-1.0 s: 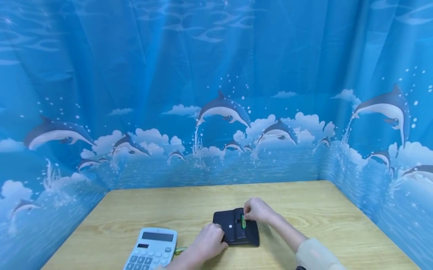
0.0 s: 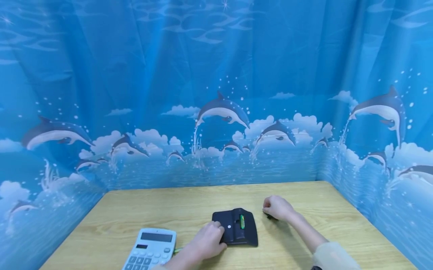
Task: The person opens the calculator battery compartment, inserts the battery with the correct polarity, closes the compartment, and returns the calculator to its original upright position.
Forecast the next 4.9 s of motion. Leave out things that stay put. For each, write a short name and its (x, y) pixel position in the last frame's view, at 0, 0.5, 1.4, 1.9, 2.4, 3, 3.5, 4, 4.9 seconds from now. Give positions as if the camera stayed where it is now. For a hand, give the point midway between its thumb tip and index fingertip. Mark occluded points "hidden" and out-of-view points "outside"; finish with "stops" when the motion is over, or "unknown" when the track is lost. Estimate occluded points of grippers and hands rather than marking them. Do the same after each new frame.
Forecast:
black battery cover: (269, 217) (267, 214) (268, 216) (269, 215) (260, 213) (250, 216) (246, 217) (243, 219) (242, 220)
right hand: (264, 211) (268, 215) (270, 217) (268, 219) (258, 216) (246, 217) (242, 219) (240, 221) (239, 223)

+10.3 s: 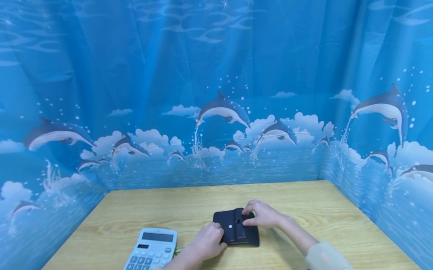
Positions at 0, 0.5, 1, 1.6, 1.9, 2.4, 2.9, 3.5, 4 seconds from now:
black calculator: (236, 227) (236, 227) (236, 227) (236, 227) (236, 227) (236, 227) (235, 227) (235, 226) (232, 215)
left hand: (222, 243) (222, 243) (222, 242) (222, 243) (222, 243) (221, 242) (222, 241) (220, 238) (216, 217)
right hand: (242, 220) (243, 221) (243, 221) (245, 220) (250, 218) (253, 216) (253, 216) (256, 220) (255, 224)

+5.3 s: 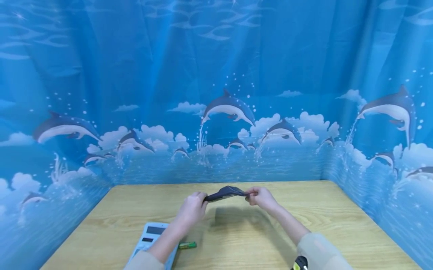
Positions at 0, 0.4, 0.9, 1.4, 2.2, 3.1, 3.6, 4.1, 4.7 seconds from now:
black calculator: (226, 194) (216, 188) (204, 185) (194, 186) (185, 195) (182, 201) stops
left hand: (206, 200) (199, 195) (187, 189) (176, 192) (168, 201) (164, 212) (160, 214) stops
right hand: (246, 198) (239, 186) (227, 180) (210, 190) (196, 206) (192, 213) (190, 212) (191, 215) (193, 214)

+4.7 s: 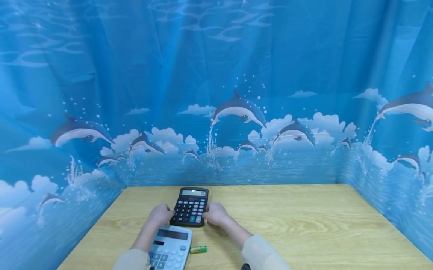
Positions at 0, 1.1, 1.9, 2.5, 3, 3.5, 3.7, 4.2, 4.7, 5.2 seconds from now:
light blue calculator: (168, 251) (166, 251) (165, 251) (168, 244) (175, 229) (183, 214) (188, 210) (199, 199) (210, 196) (220, 196)
left hand: (170, 215) (157, 238) (144, 263) (146, 253) (153, 236) (164, 219) (167, 215) (181, 204) (192, 200) (202, 205)
right hand: (203, 217) (185, 233) (184, 237) (188, 228) (195, 214) (204, 201) (208, 199) (221, 193) (233, 191) (244, 192)

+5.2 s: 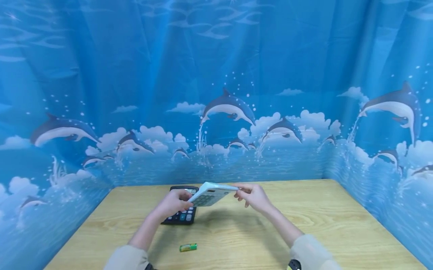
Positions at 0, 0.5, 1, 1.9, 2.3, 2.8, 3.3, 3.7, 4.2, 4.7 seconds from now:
light blue calculator: (210, 194) (223, 197) (229, 204) (240, 214) (240, 219) (239, 219) stops
left hand: (192, 203) (205, 206) (209, 211) (221, 225) (221, 231) stops
right hand: (234, 189) (243, 189) (249, 196) (256, 203) (255, 208) (251, 208) (251, 208) (249, 209) (248, 208) (246, 212)

